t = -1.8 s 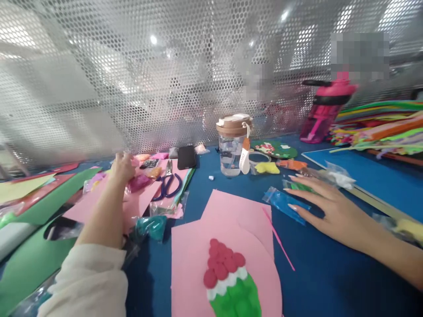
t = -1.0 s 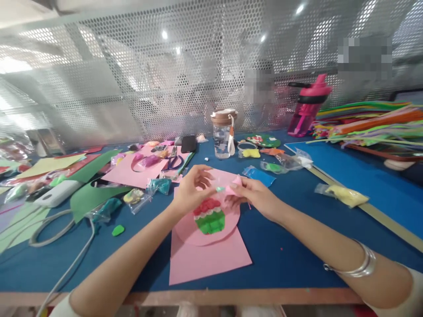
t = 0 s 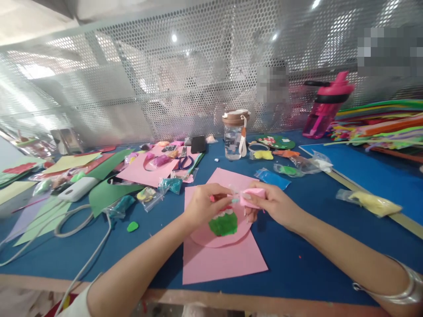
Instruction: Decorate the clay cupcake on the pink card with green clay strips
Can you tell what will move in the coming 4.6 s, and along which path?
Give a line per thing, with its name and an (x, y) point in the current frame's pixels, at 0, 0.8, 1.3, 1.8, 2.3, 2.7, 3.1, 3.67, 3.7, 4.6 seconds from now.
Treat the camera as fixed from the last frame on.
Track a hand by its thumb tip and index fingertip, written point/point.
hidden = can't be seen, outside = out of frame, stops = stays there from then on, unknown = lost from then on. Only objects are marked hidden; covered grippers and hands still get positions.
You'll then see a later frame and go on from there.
small plastic bag of pink clay: (251, 196) (250, 200) (253, 199) (255, 196) (251, 196) (252, 187) (246, 193) (248, 200) (248, 200) (255, 196)
left hand: (232, 197)/(234, 196) (244, 209)/(238, 213) (237, 206)/(240, 210) (233, 197)/(238, 192) (227, 191)/(229, 194) (191, 169)/(195, 166) (216, 185)/(221, 182) (235, 202)/(230, 201) (235, 203)/(231, 201) (221, 190)/(218, 204)
right hand: (241, 194)/(248, 200) (242, 201)/(248, 205) (241, 202)/(247, 210) (245, 189)/(255, 208) (242, 198)/(251, 209) (246, 186)/(249, 196) (242, 197)/(242, 199) (246, 204)/(249, 210) (247, 205)/(251, 212) (248, 194)/(263, 209)

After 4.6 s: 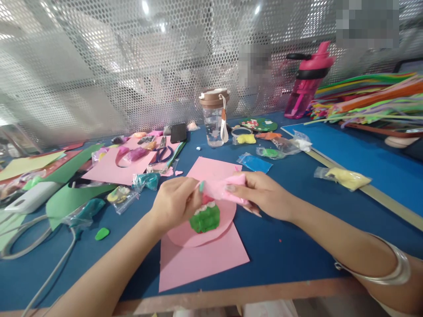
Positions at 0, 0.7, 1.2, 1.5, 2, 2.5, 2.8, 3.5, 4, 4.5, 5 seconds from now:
small plastic bag of pink clay: (231, 188) (230, 162) stops
small piece of pink clay: (206, 188) (210, 192) (212, 195) (214, 197) (224, 196) (223, 197) (220, 200) (221, 200) (224, 200) (221, 189) hidden
left hand: (196, 184)/(194, 200) (213, 197)/(230, 184) (207, 192)/(217, 168) (216, 198)/(215, 193) (214, 205)/(229, 189) (217, 200)/(226, 198) (219, 201)/(212, 205) (221, 207)/(220, 199) (219, 209)/(224, 202) (211, 200)/(223, 187) (226, 214)/(225, 199)
right hand: (225, 186)/(242, 199) (218, 193)/(217, 214) (229, 168)/(248, 189) (222, 180)/(228, 194) (223, 191)/(223, 210) (223, 186)/(227, 211) (223, 182)/(224, 208) (223, 181)/(224, 205) (222, 180)/(224, 206) (222, 183)/(221, 205) (215, 210)/(212, 215)

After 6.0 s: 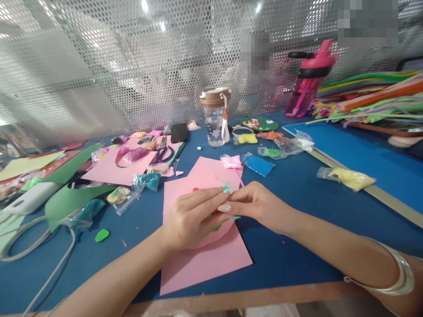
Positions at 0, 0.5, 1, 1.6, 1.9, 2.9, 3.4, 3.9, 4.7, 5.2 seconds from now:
small piece of pink clay: hidden hidden (206, 189) (196, 181) hidden hidden (221, 191) hidden hidden hidden
left hand: (229, 215)/(231, 200) (230, 218)/(228, 203) (211, 190)/(207, 190) (201, 178)/(194, 179) (204, 185)/(211, 177) (227, 212)/(232, 197) (213, 203)/(219, 195) (218, 203)/(222, 194) (232, 220)/(230, 204) (228, 210)/(227, 201)
right hand: (221, 211)/(213, 216) (220, 216)/(220, 224) (231, 177)/(224, 185) (232, 174)/(227, 182) (228, 178)/(225, 187) (221, 215)/(215, 209) (219, 199)/(213, 207) (216, 197)/(215, 209) (218, 218)/(216, 222) (222, 216)/(212, 214)

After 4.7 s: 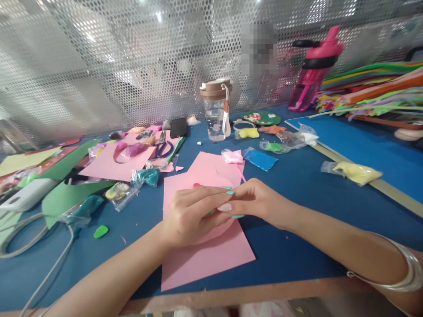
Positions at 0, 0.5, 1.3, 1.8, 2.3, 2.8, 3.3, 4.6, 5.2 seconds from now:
small piece of pink clay: hidden hidden hidden (223, 205) (221, 192) (223, 189) (224, 196) (228, 208) (230, 203)
left hand: (235, 215)/(233, 199) (231, 205)/(230, 196) (231, 209)/(233, 194) (226, 206)/(231, 201) (214, 187)/(216, 191) (218, 190)/(223, 187) (217, 195)/(222, 194) (218, 203)/(218, 206) (222, 200)/(220, 210)
right hand: (221, 213)/(218, 217) (225, 211)/(214, 209) (222, 208)/(217, 211) (222, 226)/(213, 218) (222, 202)/(222, 207) (220, 209)/(211, 199) (221, 201)/(214, 201) (233, 183)/(232, 220) (222, 226)/(232, 217)

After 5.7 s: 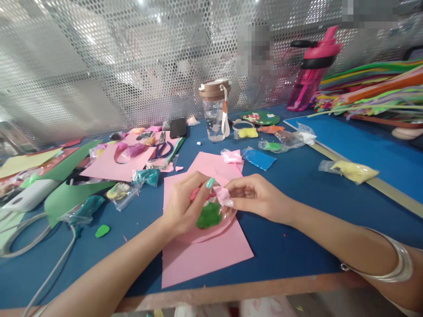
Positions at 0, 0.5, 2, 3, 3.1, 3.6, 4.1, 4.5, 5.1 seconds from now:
small piece of pink clay: (223, 195) (225, 187) (226, 206) (232, 207) (233, 201) (225, 194) (221, 192) (218, 193) (220, 189)
left hand: (211, 186)/(217, 192) (218, 194)/(227, 183) (221, 200)/(222, 201) (223, 199)/(223, 199) (221, 197)/(224, 196) (213, 189)/(209, 204) (216, 189)/(221, 193) (217, 185)/(225, 184) (212, 184)/(219, 183)
right hand: (222, 209)/(221, 205) (228, 191)/(213, 205) (228, 210)/(229, 215) (218, 200)/(234, 211) (221, 196)/(234, 206) (223, 189)/(225, 198) (232, 179)/(221, 208) (244, 176)/(218, 198) (235, 167)/(218, 195)

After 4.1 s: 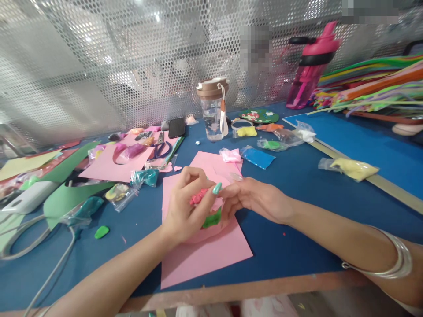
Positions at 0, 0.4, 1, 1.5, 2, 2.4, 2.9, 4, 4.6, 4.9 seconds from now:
small piece of pink clay: (219, 191) (216, 193) (218, 188) (221, 190) (222, 184) (222, 192) (224, 186) (234, 190) (237, 193) (237, 194)
left hand: (214, 188)/(220, 193) (215, 184)/(223, 183) (210, 183)/(217, 183) (216, 198)/(222, 195) (213, 193)/(220, 189) (204, 178)/(207, 182) (209, 181)/(215, 181) (218, 193)/(218, 198) (207, 186)/(208, 201) (216, 193)/(219, 193)
right hand: (229, 178)/(219, 208) (241, 175)/(216, 197) (233, 166)/(216, 194) (236, 162)/(219, 197) (222, 183)/(217, 184) (218, 189)/(226, 196) (222, 176)/(226, 192) (223, 182)/(233, 194) (220, 185)/(236, 199) (221, 184)/(239, 198)

